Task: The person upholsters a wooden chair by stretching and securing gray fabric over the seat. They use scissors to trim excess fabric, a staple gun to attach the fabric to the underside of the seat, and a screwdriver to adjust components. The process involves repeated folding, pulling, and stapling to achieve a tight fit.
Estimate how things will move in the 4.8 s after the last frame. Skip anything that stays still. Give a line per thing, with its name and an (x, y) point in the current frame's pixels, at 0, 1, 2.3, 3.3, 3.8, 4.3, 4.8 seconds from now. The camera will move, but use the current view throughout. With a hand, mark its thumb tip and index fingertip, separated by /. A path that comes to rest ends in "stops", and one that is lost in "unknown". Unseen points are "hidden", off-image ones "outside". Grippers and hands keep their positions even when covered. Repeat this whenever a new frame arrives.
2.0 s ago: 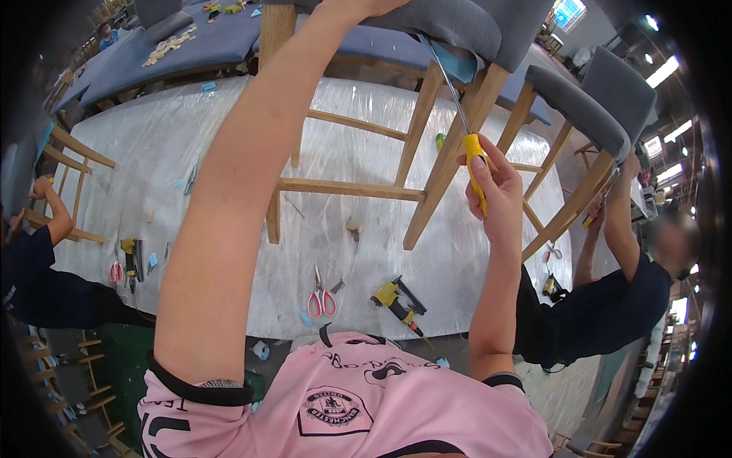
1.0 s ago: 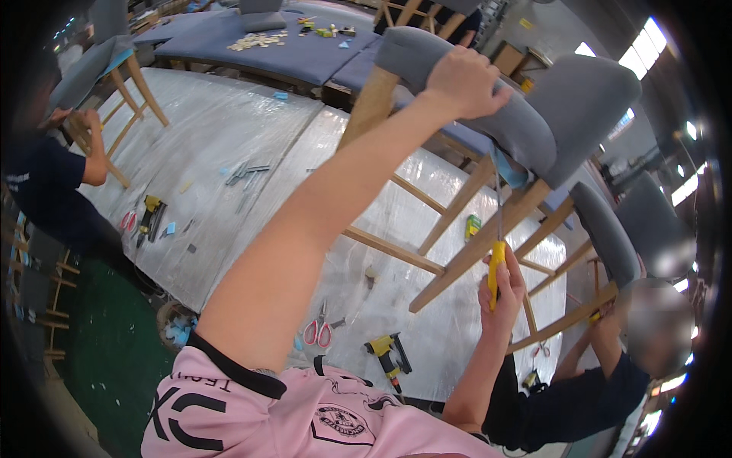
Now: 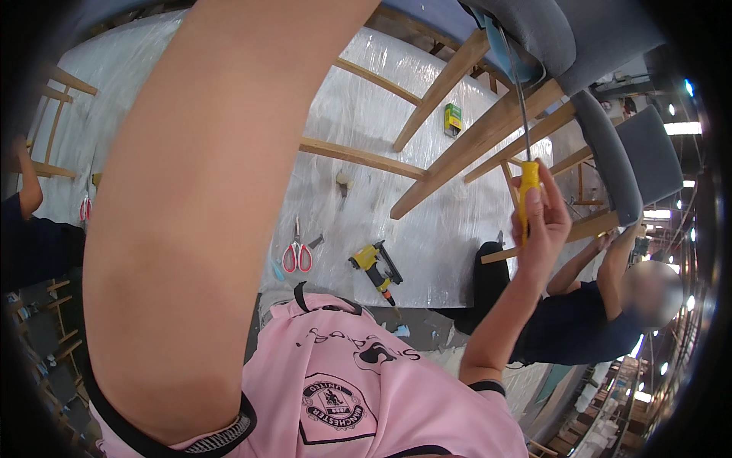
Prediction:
wooden chair with gray upholstery: (440, 52) (425, 58) (423, 58) (447, 56) (429, 45) (432, 61) (438, 64)
yellow-handled screwdriver: (530, 166) (607, 146) (610, 71) (352, 242) stops
left hand: outside outside outside (536, 38)/outside (530, 39)/outside (528, 35)/outside (541, 41)/outside
right hand: (534, 184)/(537, 159) (616, 167)/(616, 134) (622, 82)/(613, 59) (469, 84)/(473, 81) (461, 44)/(459, 46) (449, 75)/(443, 72) (469, 60)/(456, 60)

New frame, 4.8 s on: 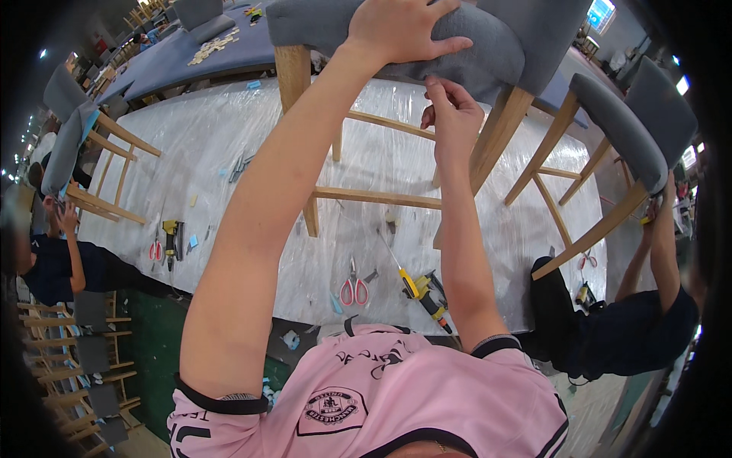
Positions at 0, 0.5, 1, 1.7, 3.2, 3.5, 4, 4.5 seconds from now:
wooden chair with gray upholstery: (409, 92) (407, 90) (406, 91) (405, 93) (404, 104) (416, 98) (422, 78) (416, 80)
left hand: (467, 42)/(449, 4) (470, 42)/(451, 5) (471, 42)/(453, 4) (471, 42)/(455, 4) (300, 41)/(246, 26) (307, 30)/(260, 22) (288, 7)/(285, 3) outside
right hand: (430, 82)/(427, 85) (425, 66)/(426, 70) (433, 72)/(430, 74) (429, 65)/(430, 72) (499, 141)/(483, 134) (503, 143)/(481, 140) (514, 118)/(486, 120) (513, 111)/(487, 117)

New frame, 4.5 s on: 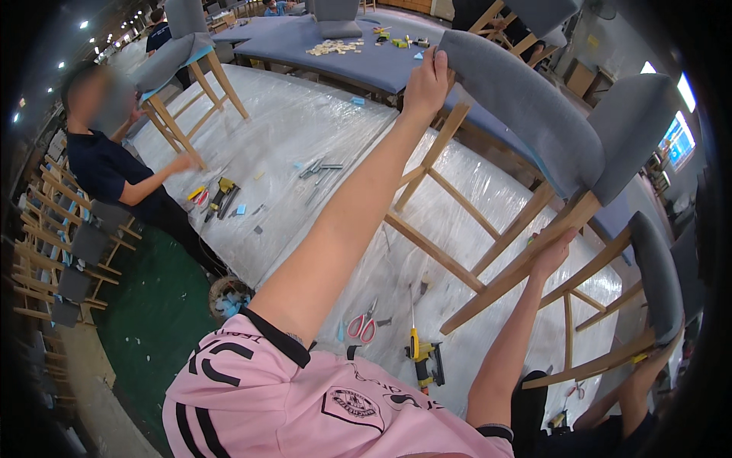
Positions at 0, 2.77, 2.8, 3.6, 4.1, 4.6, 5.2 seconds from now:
wooden chair with gray upholstery: (509, 172) (494, 197) (493, 193) (487, 211) (492, 209) (491, 214) (500, 215)
left hand: (443, 53)/(436, 48) (415, 93)/(398, 77) (410, 91)/(392, 77) (378, 104)/(366, 88) (381, 96)/(370, 99) (392, 97)/(361, 64) (565, 173)/(567, 132)
right hand: (575, 231)/(551, 227) (573, 254)/(544, 248) (570, 254)/(541, 249) (552, 219)/(507, 229) (550, 220)/(526, 252) (536, 219)/(516, 244) (543, 215)/(521, 235)

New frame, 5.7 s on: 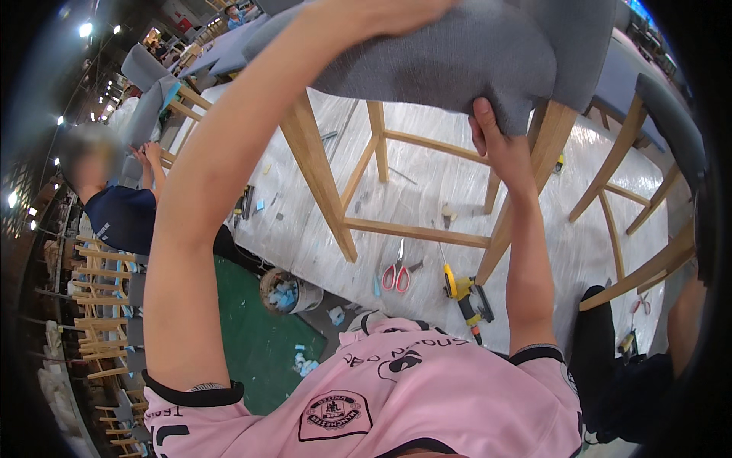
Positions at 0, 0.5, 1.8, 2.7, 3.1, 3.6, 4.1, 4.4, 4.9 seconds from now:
wooden chair with gray upholstery: (429, 109) (429, 135) (419, 157) (415, 113) (409, 122) (400, 123) (386, 118) (392, 126) (397, 136)
yellow and black pneumatic staple gun: (469, 300) (469, 300) (469, 300) (519, 322) (489, 214) (475, 200) (503, 199) (504, 216) (465, 231)
left hand: outside (461, 95)/(470, 17) (450, 71)/outside (449, 75)/(472, 11) (448, 80)/(470, 14) (436, 93)/(480, 35) (443, 49)/outside (437, 98)/(454, 23) (405, 95)/(462, 52)
right hand: (474, 99)/(473, 126) (472, 114)/(468, 137) (471, 312)/(461, 309) (509, 314)/(522, 312) (436, 190)/(455, 199) (437, 184)/(446, 169) (435, 172)/(445, 179) (428, 176)/(442, 185) (411, 199)/(422, 201)

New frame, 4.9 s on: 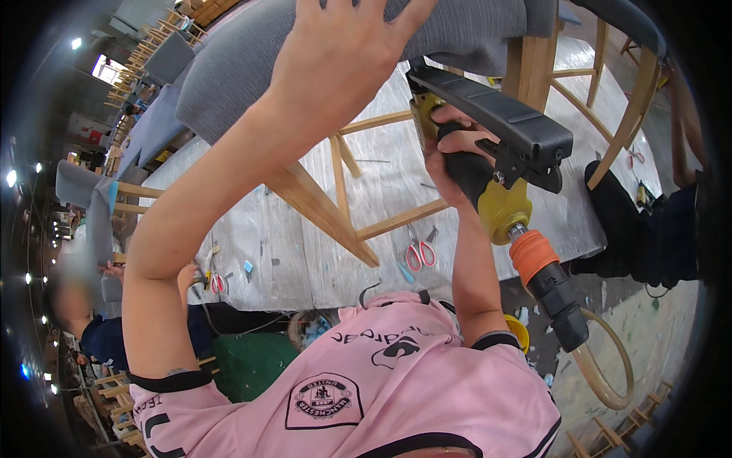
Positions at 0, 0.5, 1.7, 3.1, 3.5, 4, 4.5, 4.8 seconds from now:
wooden chair with gray upholstery: (395, 80) (370, 75) (364, 74) (354, 71) (357, 67) (344, 63) (350, 56) (360, 61)
yellow and black pneumatic staple gun: (478, 160) (463, 122) (433, 140) (436, 133) (423, 136) (439, 110) (424, 128) (403, 136)
left hand: (382, 39)/outside (377, 14)/outside (344, 29)/outside (346, 31)/outside (331, 21)/outside outside (330, 43)/outside (320, 60)/outside
right hand: (427, 145)/(442, 139) (420, 121)/(430, 120) (384, 137)/(401, 127) (384, 128)/(397, 127) (377, 131)/(388, 127) (387, 115)/(404, 110) (374, 125)/(385, 124) (367, 130)/(370, 106)

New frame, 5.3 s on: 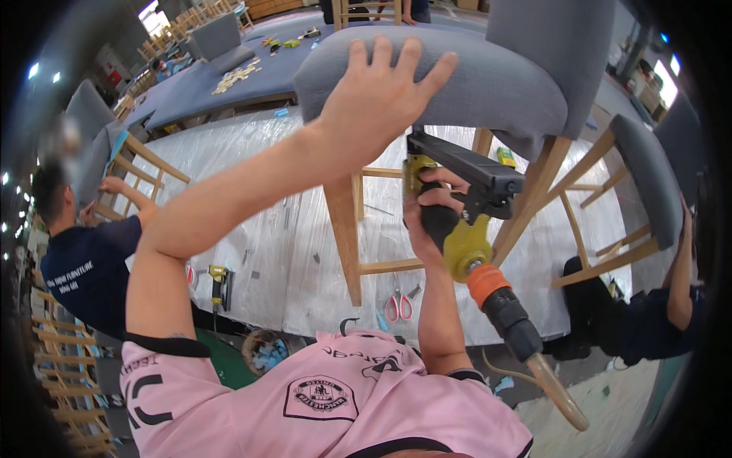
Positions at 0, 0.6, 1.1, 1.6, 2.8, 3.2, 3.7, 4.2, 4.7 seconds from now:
wooden chair with gray upholstery: (440, 137) (428, 144) (427, 143) (427, 141) (414, 133) (417, 134) (423, 135) (426, 133) (474, 144)
yellow and black pneumatic staple gun: (451, 210) (463, 214) (449, 209) (459, 213) (429, 203) (431, 198) (439, 201) (437, 189) (483, 242)
left hand: (396, 108)/(447, 61) (395, 100)/(417, 34) (393, 83)/(423, 39) (378, 112)/(414, 40) (367, 91)/(390, 36) (363, 87)/(389, 38) (357, 100)/(380, 31) (348, 113)/(386, 42) (520, 122)/(524, 55)
right hand: (417, 198)/(431, 186) (411, 192)/(424, 193) (397, 194)/(409, 195) (404, 198)/(420, 201) (377, 196)/(389, 198) (378, 193)/(391, 193) (381, 196)/(396, 194) (379, 189)/(392, 186) (446, 234)/(462, 235)

